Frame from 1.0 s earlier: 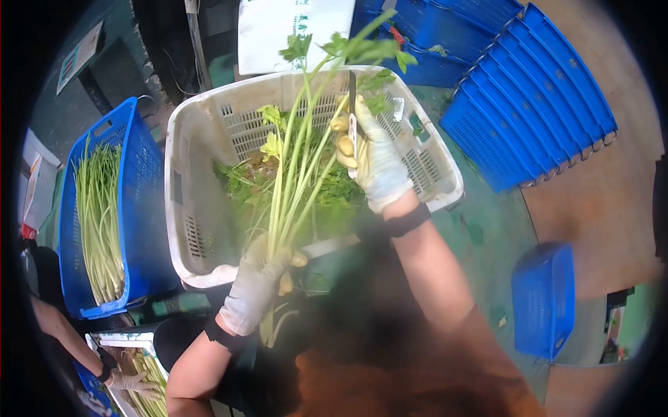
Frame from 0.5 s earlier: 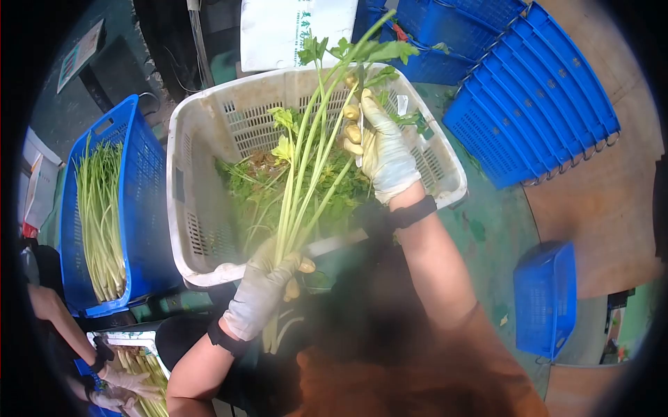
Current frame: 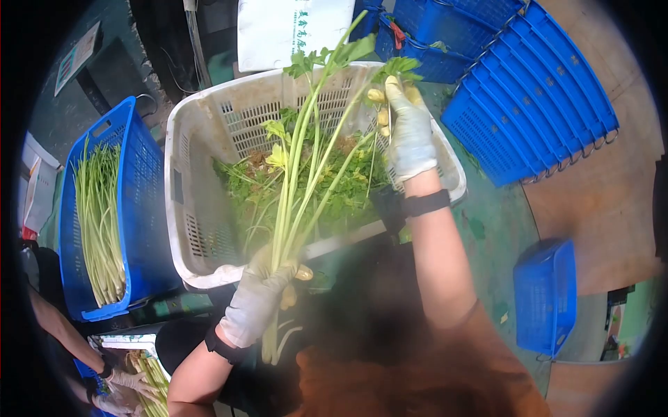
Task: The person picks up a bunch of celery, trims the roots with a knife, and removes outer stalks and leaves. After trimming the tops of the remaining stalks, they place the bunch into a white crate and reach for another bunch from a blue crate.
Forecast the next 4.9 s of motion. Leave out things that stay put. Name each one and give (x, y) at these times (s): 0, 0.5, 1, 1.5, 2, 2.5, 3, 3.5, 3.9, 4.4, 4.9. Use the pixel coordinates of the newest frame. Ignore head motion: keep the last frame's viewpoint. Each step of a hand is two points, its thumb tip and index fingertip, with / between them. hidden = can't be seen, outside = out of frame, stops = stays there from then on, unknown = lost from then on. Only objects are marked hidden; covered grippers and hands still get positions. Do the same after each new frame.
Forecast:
celery bunch: (294, 193) (292, 198) (287, 200) (272, 200) (310, 204) (297, 205) (321, 215) (323, 218) (322, 217) (301, 189) (299, 187)
small knife: (389, 109) (423, 107) (376, 130) (388, 141) (357, 102) (395, 104) (358, 111) (347, 127) (347, 126) (395, 116) (437, 87)
left hand: (292, 262)/(297, 247) (288, 272)/(294, 254) (282, 270)/(287, 255) (268, 265)/(273, 247) (302, 278)/(306, 264) (288, 277)/(294, 264) (304, 285)/(304, 264) (304, 287)/(303, 264) (305, 288)/(303, 264) (288, 253)/(288, 235) (276, 249)/(271, 221)
right hand: (395, 82)/(393, 78) (430, 84)/(422, 84) (376, 113)/(367, 113) (376, 128)/(370, 130) (372, 91)/(331, 81) (383, 88)/(382, 75) (361, 101)/(354, 102) (346, 120)/(341, 123) (347, 122)/(335, 118) (384, 108)/(384, 100) (429, 85)/(435, 61)

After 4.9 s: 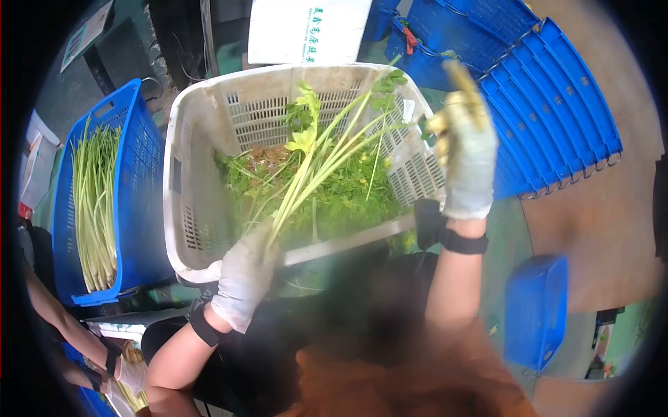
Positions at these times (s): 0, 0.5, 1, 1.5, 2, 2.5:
celery bunch: (301, 186) (295, 188) (299, 183) (261, 182) (93, 218) (93, 218)
small knife: (455, 99) (309, 171) (425, 130) (421, 132) (366, 141) (350, 151)
left hand: (274, 248)/(272, 220) (257, 249)/(266, 210) (260, 253)/(269, 212) (207, 236)/(218, 203) (66, 202)/(53, 205) (136, 360)/(114, 350)
right hand: (449, 97)/(455, 72) (316, 175)/(304, 167) (434, 114)/(420, 122) (414, 124)/(407, 114) (363, 139)/(360, 128) (338, 150)/(334, 141)

